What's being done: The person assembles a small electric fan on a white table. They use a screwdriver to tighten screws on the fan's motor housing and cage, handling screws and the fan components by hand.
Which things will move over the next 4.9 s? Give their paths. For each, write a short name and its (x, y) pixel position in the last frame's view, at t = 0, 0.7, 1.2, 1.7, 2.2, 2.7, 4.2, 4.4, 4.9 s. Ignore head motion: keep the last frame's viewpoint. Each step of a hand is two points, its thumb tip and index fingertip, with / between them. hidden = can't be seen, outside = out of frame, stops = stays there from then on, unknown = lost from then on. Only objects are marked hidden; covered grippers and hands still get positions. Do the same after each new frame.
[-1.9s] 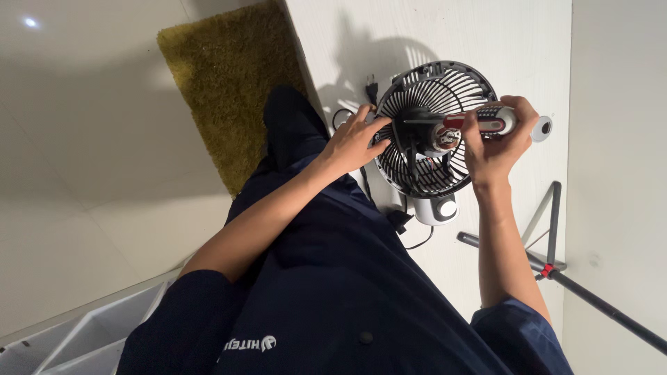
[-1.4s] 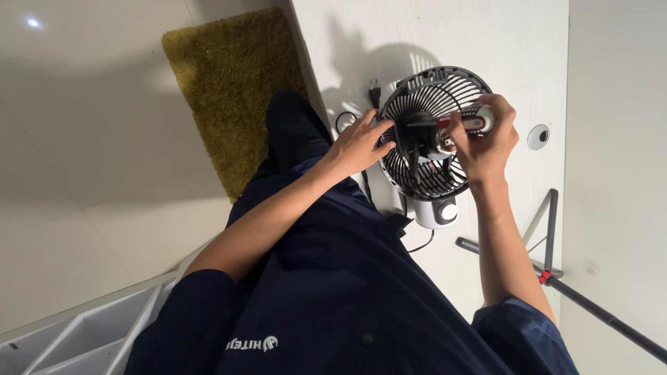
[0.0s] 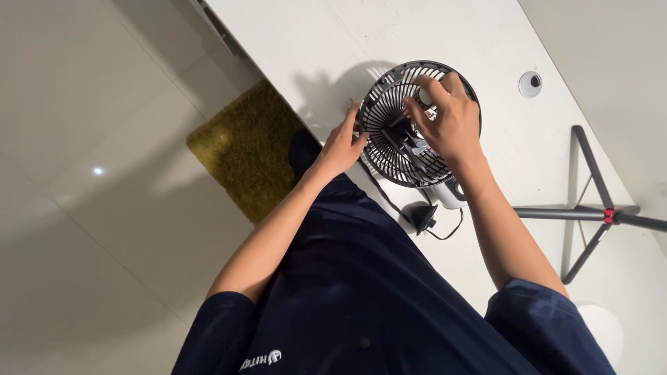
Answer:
screwdriver with flag-pattern handle: (417, 105) (414, 108) (406, 106) (405, 101) (408, 95) (407, 103) stops
left hand: (367, 134)/(358, 98) (363, 136)/(358, 111) (363, 134)/(356, 111) (360, 132)/(356, 112) (360, 131)/(354, 110) (359, 132)/(355, 111) stops
right hand: (408, 100)/(419, 78) (405, 107)/(402, 84) (403, 101)/(411, 96) (403, 95)/(414, 70) (405, 102)/(408, 66) (398, 110)/(407, 77) (398, 104)/(395, 81) (405, 90)/(419, 82) (402, 100)/(416, 96)

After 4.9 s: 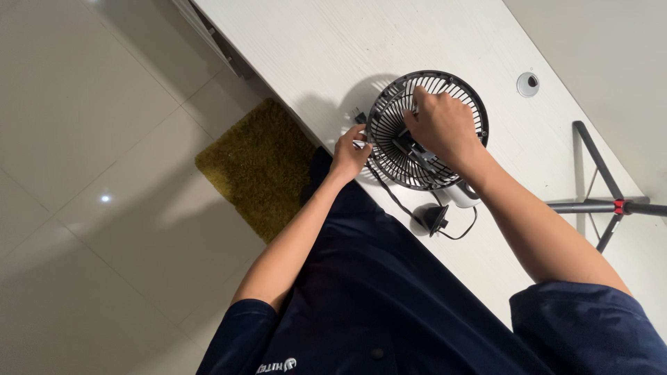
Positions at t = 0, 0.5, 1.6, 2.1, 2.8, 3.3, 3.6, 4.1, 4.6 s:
small fan with black cage and motor: (426, 133) (428, 135) (427, 137) (426, 138) (430, 134) (430, 136) (432, 141) (430, 143) (435, 148)
screwdriver with flag-pattern handle: (414, 114) (416, 113) (413, 116) (411, 120) (410, 121) (418, 123) (417, 124) (411, 127) (417, 127)
left hand: (370, 146)/(366, 126) (369, 148)/(365, 127) (370, 145)/(365, 125) (367, 145)/(364, 126) (369, 146)/(366, 127) (374, 144)/(369, 128) (377, 144)/(372, 131) (380, 169)/(373, 142) (380, 168)/(366, 139)
right hand: (409, 113)/(423, 109) (411, 103)/(418, 106) (411, 115)/(415, 91) (410, 115)/(424, 102) (412, 127)/(401, 102) (411, 125)/(412, 96) (415, 126)/(429, 111) (404, 133)/(405, 109) (409, 128)/(408, 106)

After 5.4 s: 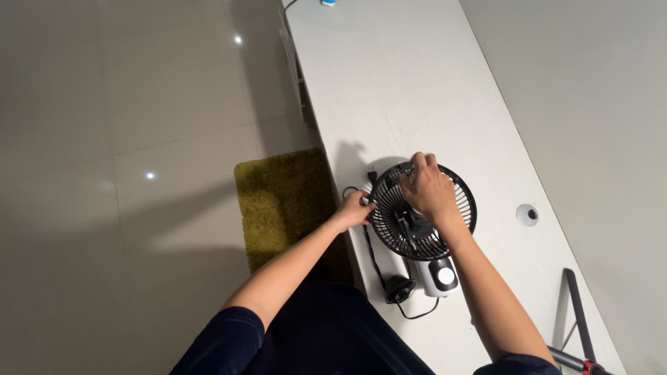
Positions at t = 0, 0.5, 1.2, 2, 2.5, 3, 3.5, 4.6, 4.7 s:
small fan with black cage and motor: (423, 213) (416, 211) (410, 207) (401, 197) (364, 244) stops
screwdriver with flag-pattern handle: (407, 179) (405, 173) (402, 165) (412, 161) (401, 272) outside outside outside outside
left hand: (374, 206)/(372, 200) (366, 204)/(365, 198) (360, 199)/(361, 190) (355, 192)/(355, 183) (353, 206)/(356, 204) outside outside outside outside
right hand: (403, 177)/(417, 165) (393, 167)/(402, 158) (399, 157)/(413, 157) (404, 157)/(420, 150) (422, 313)/(419, 310) outside outside outside outside

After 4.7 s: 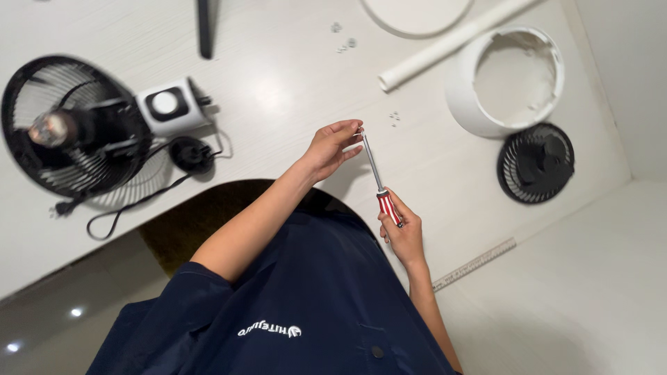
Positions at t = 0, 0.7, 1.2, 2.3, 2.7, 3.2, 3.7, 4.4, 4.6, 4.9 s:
small fan with black cage and motor: (79, 125) (79, 125) (79, 125) (79, 125) (79, 125) (79, 125) (79, 125) (87, 97) (87, 93) (104, 88)
screwdriver with flag-pattern handle: (381, 193) (186, 218) (116, 208) (117, 179) (98, 177) (106, 139) (57, 124) outside outside outside
small silver screw: (363, 128) (140, 170) (36, 176) (35, 159) (38, 161) outside (6, 136) hidden hidden hidden
left hand: (354, 124)/(362, 125) (120, 175)/(133, 169) (17, 190)/(26, 179) (22, 173)/(28, 164) (23, 173)/(28, 166) outside outside (62, 134)/(48, 120) (67, 134)/(54, 119) (79, 132)/(72, 117)
right hand: (380, 215)/(384, 187) (200, 237)/(186, 208) (127, 228)/(118, 202) (133, 197)/(119, 174) (115, 186)/(110, 156) (120, 126)/(127, 113) (57, 111)/(72, 99) outside outside outside

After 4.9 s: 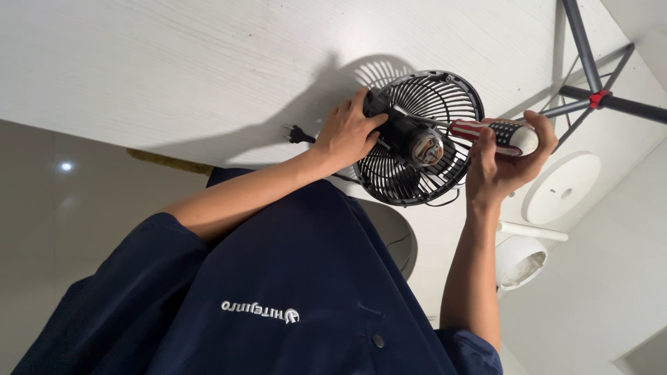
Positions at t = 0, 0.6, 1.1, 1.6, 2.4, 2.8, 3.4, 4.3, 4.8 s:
screwdriver with flag-pattern handle: (466, 129) (460, 128) (452, 125) (449, 122) (454, 123) (457, 114) stops
left hand: (375, 135)/(381, 118) (375, 134)/(380, 115) (369, 136)/(396, 97) (366, 129)/(365, 77) (374, 119)/(363, 112) (374, 120)/(367, 111) (379, 122)/(366, 108) (379, 124)/(368, 110) (377, 122)/(368, 103)
right hand: (488, 125)/(526, 118) (479, 125)/(513, 118) (460, 127)/(511, 110) (459, 122)/(470, 100) (460, 115)/(487, 100) (464, 116)/(486, 91) (474, 111)/(498, 98) (466, 106)/(495, 92) (466, 103)/(495, 81)

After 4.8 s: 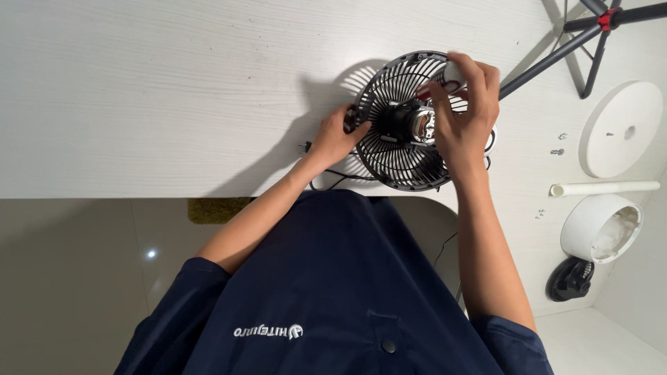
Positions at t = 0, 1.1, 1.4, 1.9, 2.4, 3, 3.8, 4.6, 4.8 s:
right hand: (433, 82)/(449, 54) (425, 100)/(457, 88) (444, 95)/(442, 62) (429, 92)/(443, 67) (435, 64)/(454, 75) (433, 69)/(463, 74) (430, 80)/(446, 72) (444, 99)/(446, 73) (440, 87)/(465, 76)

